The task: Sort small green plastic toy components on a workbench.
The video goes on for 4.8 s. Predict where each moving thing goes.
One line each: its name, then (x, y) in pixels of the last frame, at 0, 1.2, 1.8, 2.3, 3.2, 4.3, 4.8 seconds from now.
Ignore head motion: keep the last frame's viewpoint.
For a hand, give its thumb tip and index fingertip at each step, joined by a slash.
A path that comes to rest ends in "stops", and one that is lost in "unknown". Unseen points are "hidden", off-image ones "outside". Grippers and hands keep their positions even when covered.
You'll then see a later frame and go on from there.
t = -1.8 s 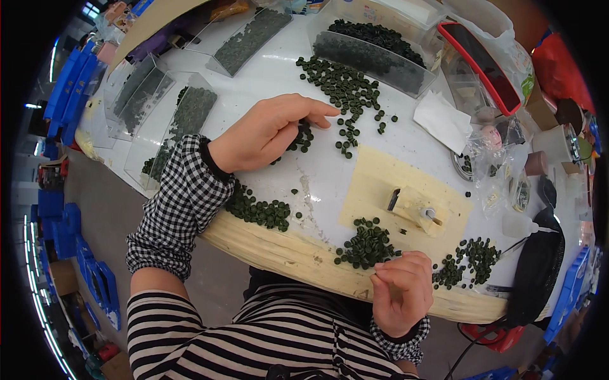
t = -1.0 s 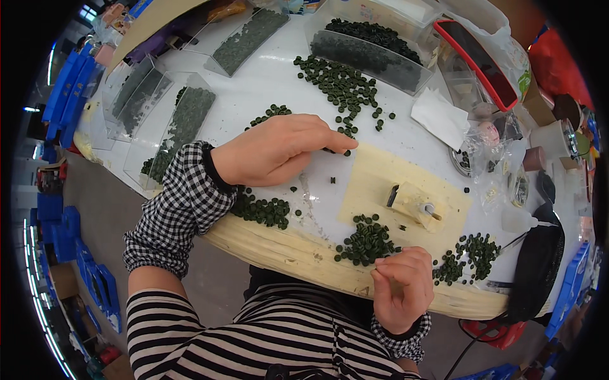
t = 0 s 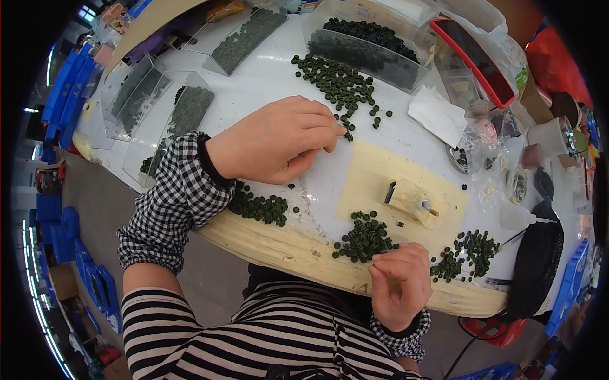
left hand: (308, 149)/(327, 146) (302, 134)/(335, 133) (304, 123)/(337, 125) (309, 138)/(353, 138) (310, 160)/(336, 156) (316, 123)/(346, 119) (337, 150)/(358, 138)
right hand: (367, 262)/(379, 264) (383, 257)/(395, 259) (381, 254)/(393, 257) stops

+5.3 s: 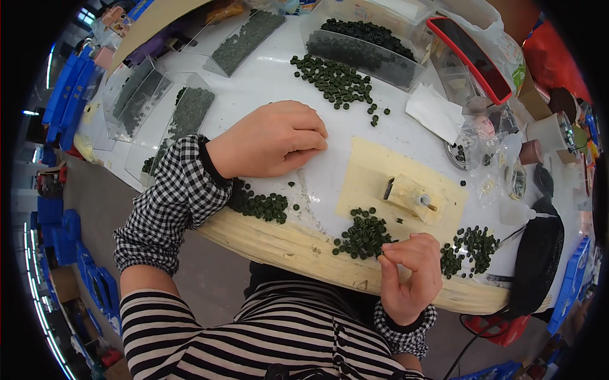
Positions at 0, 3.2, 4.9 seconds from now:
left hand: (308, 151)/(320, 145) (276, 89)/(314, 77) (295, 97)/(338, 81)

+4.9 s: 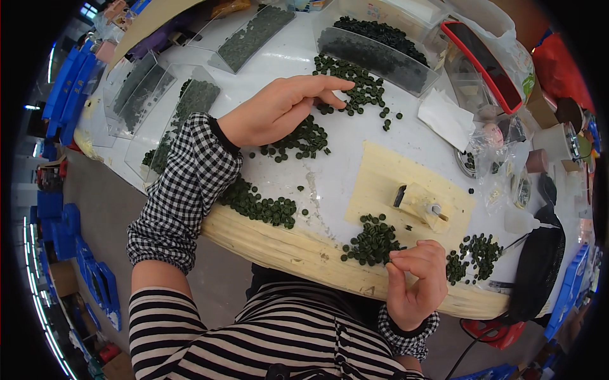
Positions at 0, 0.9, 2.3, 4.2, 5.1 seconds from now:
left hand: (306, 98)/(352, 83) (321, 105)/(370, 90) (321, 98)/(364, 77) (307, 81)/(345, 61) (296, 76)/(333, 52)

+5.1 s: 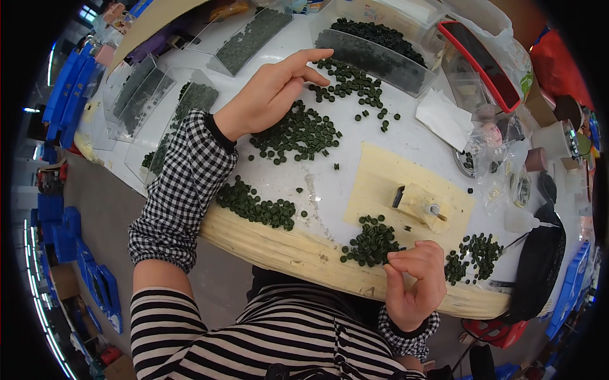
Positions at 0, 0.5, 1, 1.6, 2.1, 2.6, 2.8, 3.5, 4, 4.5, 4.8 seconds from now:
left hand: (294, 78)/(330, 53) (295, 80)/(331, 54) (293, 81)/(330, 54) (294, 86)/(332, 59) (305, 92)/(345, 61) (309, 93)/(350, 66) (307, 96)/(349, 70) (316, 89)/(355, 61) (318, 89)/(355, 62) (327, 119)/(343, 113) (351, 112)/(357, 103)

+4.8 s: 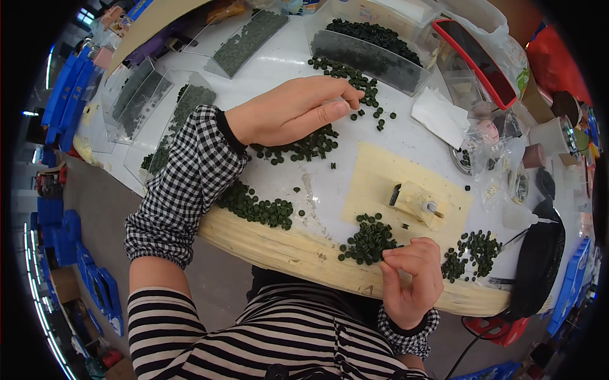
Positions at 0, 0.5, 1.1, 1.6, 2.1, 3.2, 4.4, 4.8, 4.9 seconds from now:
left hand: (347, 112)/(354, 103) (358, 109)/(356, 109) (369, 113)/(368, 118) (398, 117)/(394, 116) (360, 145)/(370, 138) (356, 96)/(379, 102) (355, 95)/(386, 99) (358, 100)/(389, 103) unknown

